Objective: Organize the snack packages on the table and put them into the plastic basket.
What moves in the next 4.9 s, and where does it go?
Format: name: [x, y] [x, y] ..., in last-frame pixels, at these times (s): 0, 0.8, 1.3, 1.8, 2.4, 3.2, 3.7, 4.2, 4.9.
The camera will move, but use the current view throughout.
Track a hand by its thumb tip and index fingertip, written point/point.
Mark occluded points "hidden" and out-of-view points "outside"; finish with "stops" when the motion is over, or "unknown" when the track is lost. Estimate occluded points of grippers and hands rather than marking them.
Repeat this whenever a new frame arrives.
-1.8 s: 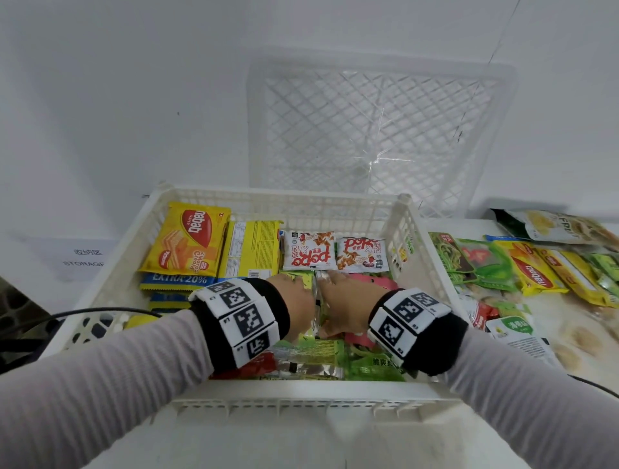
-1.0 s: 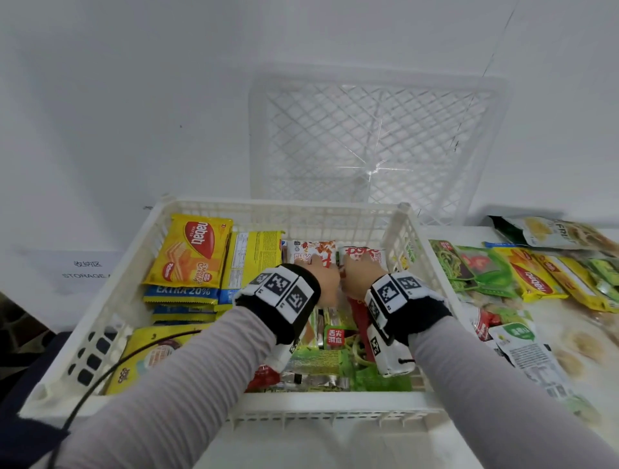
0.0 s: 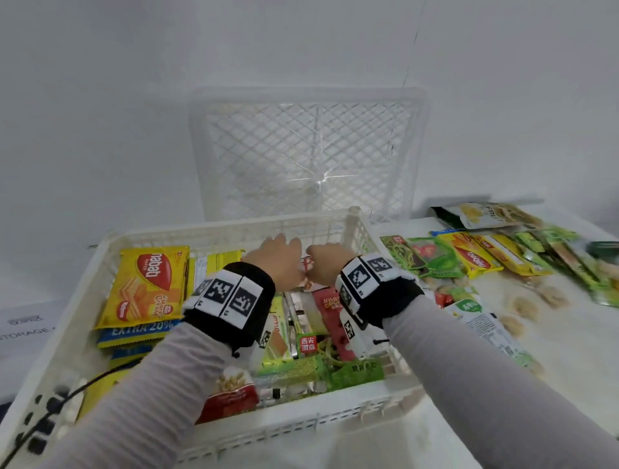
white and green seaweed snack pouch: [486, 331] [486, 331] [486, 331] [485, 342] [518, 279] [502, 285] [506, 278] [498, 281] [501, 283]
green and silver wafer packet: hidden hidden hidden hidden [482, 349] [466, 319] [462, 290] [442, 308] [463, 300]
pink cone-shaped packet with red top: hidden [430, 325] [430, 325] [430, 325] [430, 325] [430, 325] [430, 325] [407, 326] hidden
left hand: [303, 268]/[296, 241] [474, 212]/[450, 167] [576, 294]/[550, 245] [469, 347]/[452, 301] [470, 334]/[447, 301] [480, 363]/[476, 342] [463, 320]/[458, 293] [441, 327]/[416, 310] [438, 310]/[452, 311]
right hand: [307, 267]/[311, 258] [498, 237]/[479, 218] [502, 314]/[480, 284] [478, 344]/[455, 286] [508, 288]/[523, 251] [498, 291]/[494, 262] [492, 284]/[495, 261] [485, 287]/[485, 263] [494, 291]/[487, 266]

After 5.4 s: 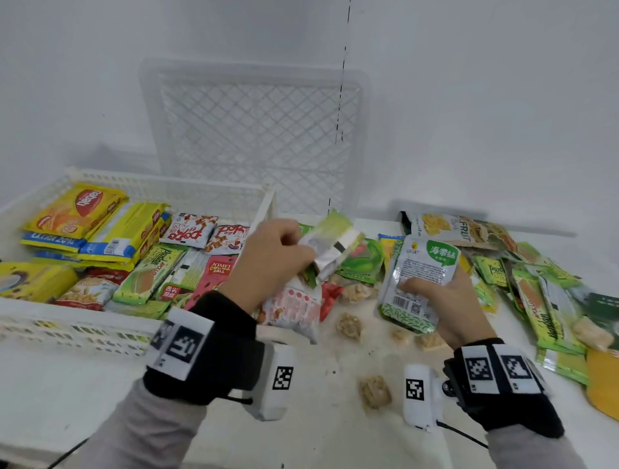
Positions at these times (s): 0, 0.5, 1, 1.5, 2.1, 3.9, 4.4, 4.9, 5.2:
white and green seaweed snack pouch: [419, 283] [342, 207] [176, 179] [166, 222] [183, 240] [118, 308] [108, 286] [105, 308] [114, 312]
white and green seaweed snack pouch: hidden hidden hidden hidden hidden [126, 250] [145, 284] [139, 306] [144, 309]
red and white Popo snack packet: [292, 308] [146, 225] [109, 215] stops
green and silver wafer packet: [331, 244] [177, 152] [86, 172] [48, 201] stops
green and silver wafer packet: hidden hidden hidden [124, 177] [122, 200] stops
left hand: [305, 253]/[292, 255] [175, 171]/[160, 174] [138, 187]/[114, 176] [136, 187]/[150, 182] [165, 233]/[153, 235] [140, 292]/[157, 292] [122, 268]/[130, 270] [118, 309]/[110, 288] [123, 307]/[135, 295]
right hand: [399, 289]/[410, 263] [317, 212]/[324, 183] [168, 184]/[170, 165] [201, 185]/[201, 178] [218, 232]/[221, 244] [192, 245]/[181, 242] [184, 273]/[191, 277] [176, 304]/[182, 299] [181, 302]/[187, 297]

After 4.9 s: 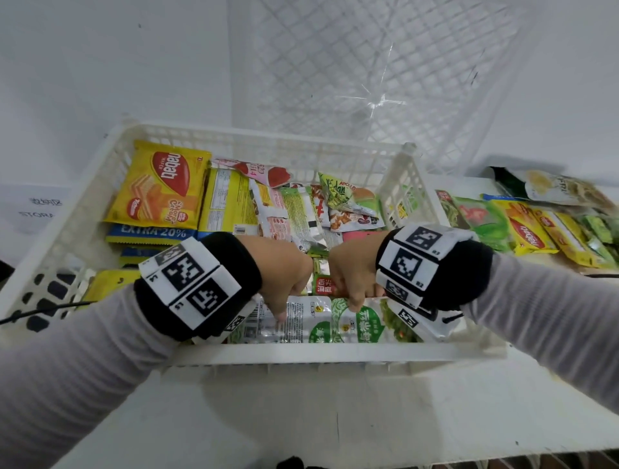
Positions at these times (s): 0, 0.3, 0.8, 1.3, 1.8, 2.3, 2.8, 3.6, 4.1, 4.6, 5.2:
red and white Popo snack packet: [273, 213] [273, 213] [273, 213] [275, 218] [289, 192] [323, 264] [308, 260] [317, 253] [294, 243] stops
green and silver wafer packet: [303, 217] [303, 217] [303, 217] [301, 208] [328, 198] [352, 258] [354, 263] [350, 276] [341, 258] stops
green and silver wafer packet: [349, 196] [349, 196] [349, 196] [349, 196] [349, 196] [349, 196] [349, 196] [349, 196] [347, 188] [342, 194] [333, 172]
pink cone-shaped packet with red top: [255, 172] [255, 172] [255, 172] [255, 172] [255, 172] [255, 172] [255, 172] [255, 172] [232, 164] [274, 174] [298, 183]
left hand: [287, 316]/[279, 294] [292, 313]/[292, 295] [315, 271]/[316, 272] [285, 204]/[260, 170] [265, 199]/[271, 183] [307, 267]/[304, 253] [284, 228]/[296, 235] [324, 281]/[316, 227] [295, 194]/[296, 191] [269, 175]/[270, 175] [301, 141]/[317, 164]
right hand: [347, 301]/[340, 291] [349, 297]/[341, 288] [339, 272]/[338, 275] [311, 217]/[314, 210] [326, 201]/[331, 203] [365, 249]/[378, 223] [357, 261]/[342, 230] [342, 273]/[332, 248] [351, 193]/[351, 174] [340, 195]/[343, 192] [348, 151]/[345, 157]

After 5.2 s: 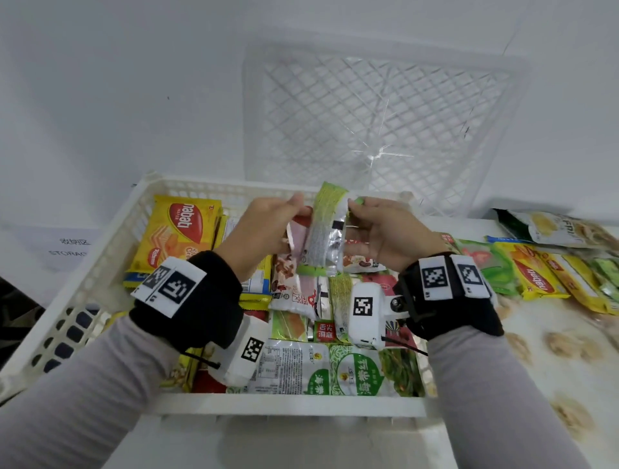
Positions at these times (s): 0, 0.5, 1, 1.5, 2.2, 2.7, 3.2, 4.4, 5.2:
green and silver wafer packet: [325, 229] [324, 242] [287, 264] [254, 326] [230, 314] [278, 339] stops
pink cone-shaped packet with red top: [299, 232] [292, 310] [243, 249] [231, 247] [234, 243] [256, 235] [239, 317] [253, 371] [272, 369]
left hand: [301, 196]/[316, 215] [336, 269]/[324, 268] [274, 233]/[270, 240] [243, 222]/[253, 214] [238, 221]/[255, 211] [241, 224]/[253, 196] [207, 311]/[240, 257] [228, 358]/[219, 365] [228, 294]/[236, 290]
right hand: [345, 203]/[342, 210] [327, 221]/[334, 213] [319, 258]/[302, 245] [283, 320]/[275, 301] [267, 345]/[213, 325] [280, 251]/[273, 235] [267, 321]/[259, 316] [256, 371]/[246, 368] [271, 284]/[254, 279]

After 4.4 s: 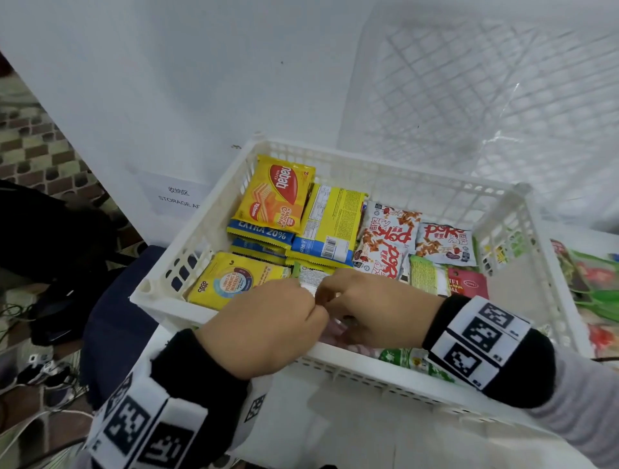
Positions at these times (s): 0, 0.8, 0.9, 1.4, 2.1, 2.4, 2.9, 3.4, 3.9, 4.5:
red and white nut packet: [594, 338] [594, 338] [594, 338] [594, 338] [594, 338] [594, 338] [594, 338] [594, 338] outside outside
left hand: [315, 312]/[303, 317] [338, 250]/[336, 250] [346, 250]/[344, 245] [349, 311]/[337, 314] [428, 283]/[429, 246] [527, 296]/[538, 257] outside outside [614, 338]/[612, 311] outside
right hand: [334, 332]/[323, 327] [362, 254]/[345, 247] [379, 254]/[371, 237] [371, 284]/[362, 241] [417, 234]/[418, 198] [582, 265]/[555, 223] outside outside outside outside

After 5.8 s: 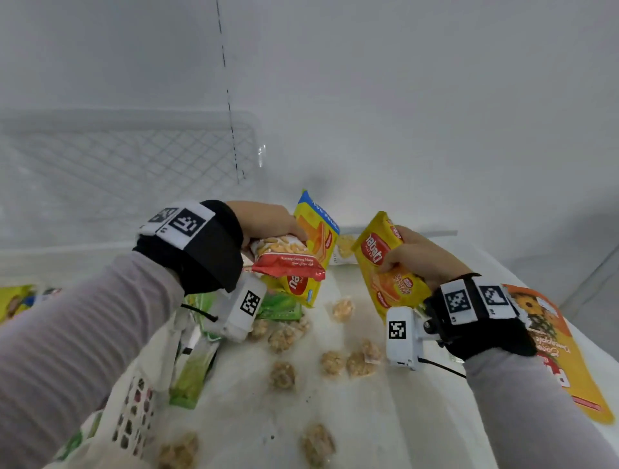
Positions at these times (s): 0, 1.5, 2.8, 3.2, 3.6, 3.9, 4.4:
red and white nut packet: [286, 258] outside outside outside outside outside outside
yellow Nabati packet with blue edge: [311, 247] outside outside outside outside outside outside
yellow Nabati wafer packet: [389, 268] outside outside outside outside outside outside
left hand: [310, 241]/[299, 250] outside outside outside outside outside outside
right hand: [379, 270]/[372, 238] [12, 263]/[21, 244] outside outside outside outside [93, 346]/[102, 339]

